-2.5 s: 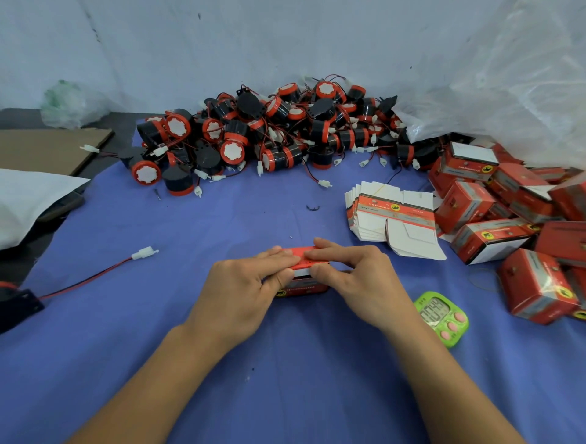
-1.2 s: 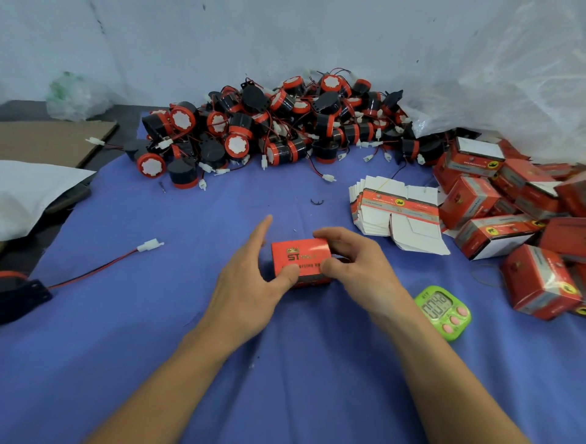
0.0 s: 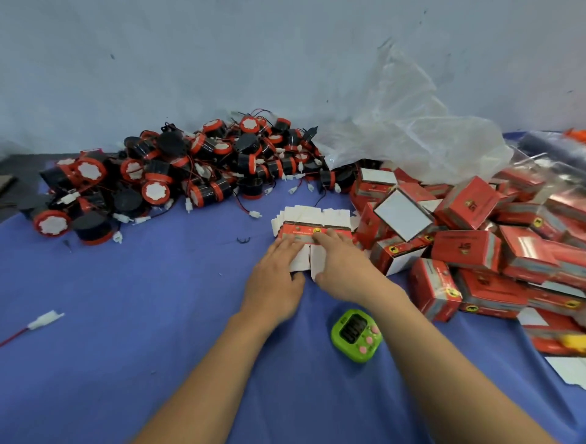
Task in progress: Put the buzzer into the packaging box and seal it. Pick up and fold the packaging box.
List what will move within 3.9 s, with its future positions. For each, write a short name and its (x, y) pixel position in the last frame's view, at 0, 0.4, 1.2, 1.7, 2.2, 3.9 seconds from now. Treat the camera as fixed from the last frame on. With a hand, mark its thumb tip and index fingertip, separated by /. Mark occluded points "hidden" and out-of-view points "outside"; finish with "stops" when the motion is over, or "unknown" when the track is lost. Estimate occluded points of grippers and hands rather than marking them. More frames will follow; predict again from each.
red packaging box: (314, 236) (313, 242) (295, 184) (197, 273) (205, 338) (210, 320)
left hand: (297, 271)/(301, 236) (289, 254)/(292, 233) (263, 232)/(274, 229) (155, 272)/(157, 268) (174, 313)/(159, 308) (188, 273)/(210, 274)
right hand: (318, 271)/(314, 234) (336, 275)/(309, 248) (326, 192)/(319, 193) (262, 281)/(240, 276) (237, 312)/(233, 260) (218, 329)/(213, 265)

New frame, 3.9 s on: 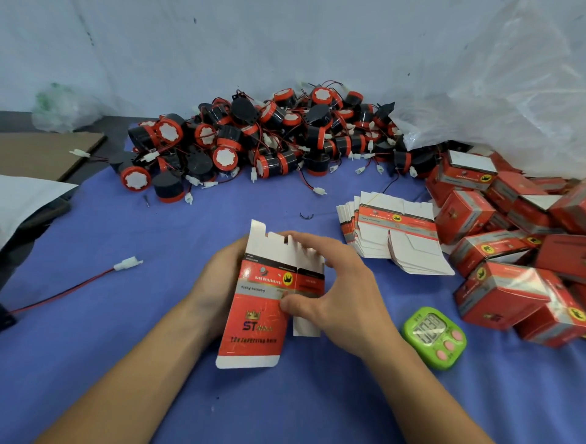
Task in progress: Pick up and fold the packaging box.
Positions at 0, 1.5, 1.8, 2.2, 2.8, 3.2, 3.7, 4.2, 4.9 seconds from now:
red packaging box: (273, 291) (286, 260) (291, 258) (293, 257) (292, 258) (295, 261) (296, 267) (297, 265) (302, 276)
left hand: (255, 240)/(275, 244) (246, 232)/(261, 227) (247, 237)/(261, 237) (258, 236)/(258, 237) (270, 252)/(287, 236) (271, 232)/(297, 224) (266, 226)/(298, 218) (282, 254)/(302, 231) (293, 265)/(307, 239)
right hand: (284, 301)/(286, 235) (289, 260)/(304, 259) (291, 251)/(294, 249) (299, 248)/(311, 217) (307, 250)/(300, 238) (317, 241)/(309, 231) (311, 257)/(304, 240) (312, 250)/(308, 238) (318, 259)/(307, 244)

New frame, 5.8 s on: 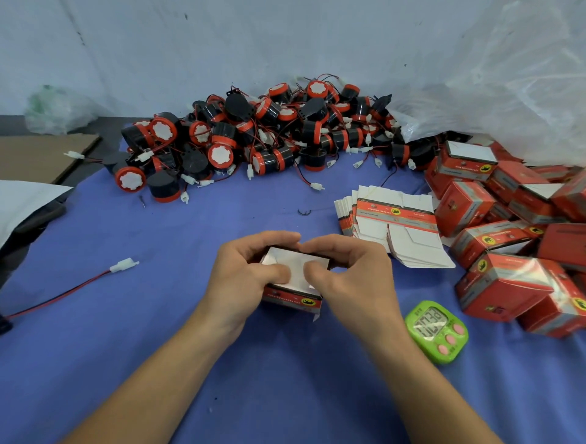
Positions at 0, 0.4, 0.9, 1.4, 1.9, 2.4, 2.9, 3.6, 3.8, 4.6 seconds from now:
red packaging box: (294, 279) (290, 276) (291, 279) (287, 252) (282, 252) (273, 248) (248, 227) (244, 232) (245, 233) (255, 248)
black and red buzzer: (265, 162) (265, 162) (265, 162) (265, 162) (265, 162) (265, 162) (265, 162) (263, 175) (249, 160) (314, 264)
left hand: (287, 275)/(299, 237) (278, 250)/(291, 230) (274, 240)/(291, 228) (280, 238)/(276, 202) (256, 253)/(273, 214) (254, 226)/(268, 219) (219, 213)/(225, 192) (217, 208)/(233, 208) (217, 209)/(234, 207) (230, 217)/(244, 215)
right hand: (313, 268)/(299, 252) (316, 242)/(292, 248) (301, 252)/(278, 258) (315, 281)/(288, 276) (279, 294)/(265, 276) (295, 250)/(281, 241) (279, 187)/(289, 162) (248, 158)/(256, 151) (250, 123)/(259, 137) (340, 230)/(349, 217)

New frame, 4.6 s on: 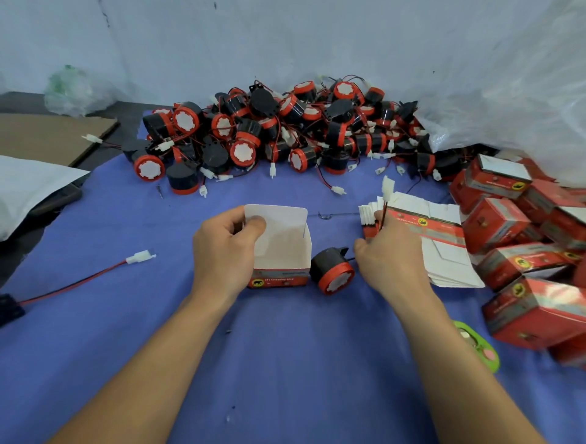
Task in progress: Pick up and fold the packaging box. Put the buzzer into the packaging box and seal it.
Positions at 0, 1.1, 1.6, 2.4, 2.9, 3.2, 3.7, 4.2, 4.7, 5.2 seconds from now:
red packaging box: (278, 251) (284, 252) (289, 255) (301, 260) (311, 263) (312, 263) (306, 260) stops
black and red buzzer: (332, 271) (338, 285) (331, 224) (295, 266) (301, 266) (305, 265) (306, 264) (301, 263) (297, 261) (302, 265)
left hand: (255, 217)/(269, 216) (253, 218)/(262, 234) (262, 221)/(273, 235) (286, 253)/(302, 222) (310, 271)/(301, 211) (314, 274)/(293, 205) (318, 262)/(280, 199) (304, 259)/(288, 204) (304, 261)/(296, 214) (304, 268)/(307, 225)
right hand: (363, 238)/(373, 225) (363, 220)/(354, 236) (337, 256)/(328, 201) (297, 276)/(280, 248) (334, 233)/(321, 244) (352, 210)/(346, 207) (332, 230)/(322, 227) (323, 244)/(314, 244) (335, 264)/(329, 273) (327, 249)/(321, 247)

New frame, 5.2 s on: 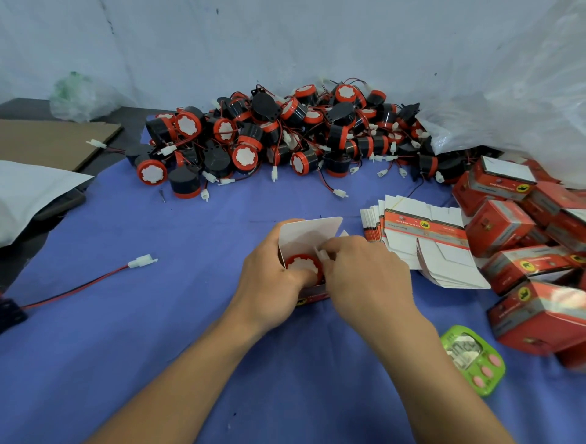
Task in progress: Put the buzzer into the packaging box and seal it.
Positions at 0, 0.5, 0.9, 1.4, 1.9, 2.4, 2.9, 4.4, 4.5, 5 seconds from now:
red packaging box: (309, 263) (309, 262) (311, 265) (301, 268) (303, 267) (310, 272) (307, 289) (314, 294) (313, 293) (319, 301)
left hand: (306, 272)/(308, 228) (307, 271)/(311, 228) (307, 275)/(305, 226) (284, 229)/(298, 239) (299, 242)/(307, 237) (290, 262)/(311, 242) (273, 284)/(313, 275) (303, 288)/(319, 278) (301, 289)/(318, 279) (296, 266)/(299, 239)
right hand: (329, 253)/(323, 251) (335, 264)/(323, 269) (342, 254)/(322, 243) (317, 263)/(306, 248) (309, 273)/(301, 247) (326, 258)/(310, 250) (338, 281)/(311, 266) (330, 290)/(312, 272) (329, 291)/(313, 260) (332, 326)/(324, 279)

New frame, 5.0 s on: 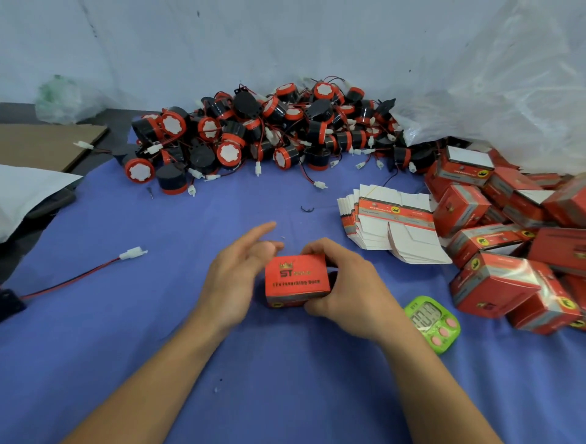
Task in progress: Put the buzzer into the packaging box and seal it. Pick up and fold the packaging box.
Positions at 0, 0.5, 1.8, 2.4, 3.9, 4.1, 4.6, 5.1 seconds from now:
stack of flat box blanks: (392, 222) (385, 221) (322, 238) (325, 230) (355, 224) stops
red packaging box: hidden (396, 219) (327, 234) (332, 226) (316, 197) (268, 242) (249, 248) (257, 248)
left hand: (274, 247)/(278, 225) (275, 255)/(280, 234) (279, 257)/(286, 231) (302, 280)/(294, 220) (262, 225)/(271, 212) (242, 221)/(238, 205) (246, 219)/(245, 183) (251, 225)/(275, 191)
right hand: (309, 300)/(301, 259) (377, 231)/(391, 194) (334, 238)/(355, 219) (357, 224)/(369, 234) (334, 208)/(323, 199) (294, 245)/(281, 240) (239, 294)/(245, 226) (238, 265)/(267, 196)

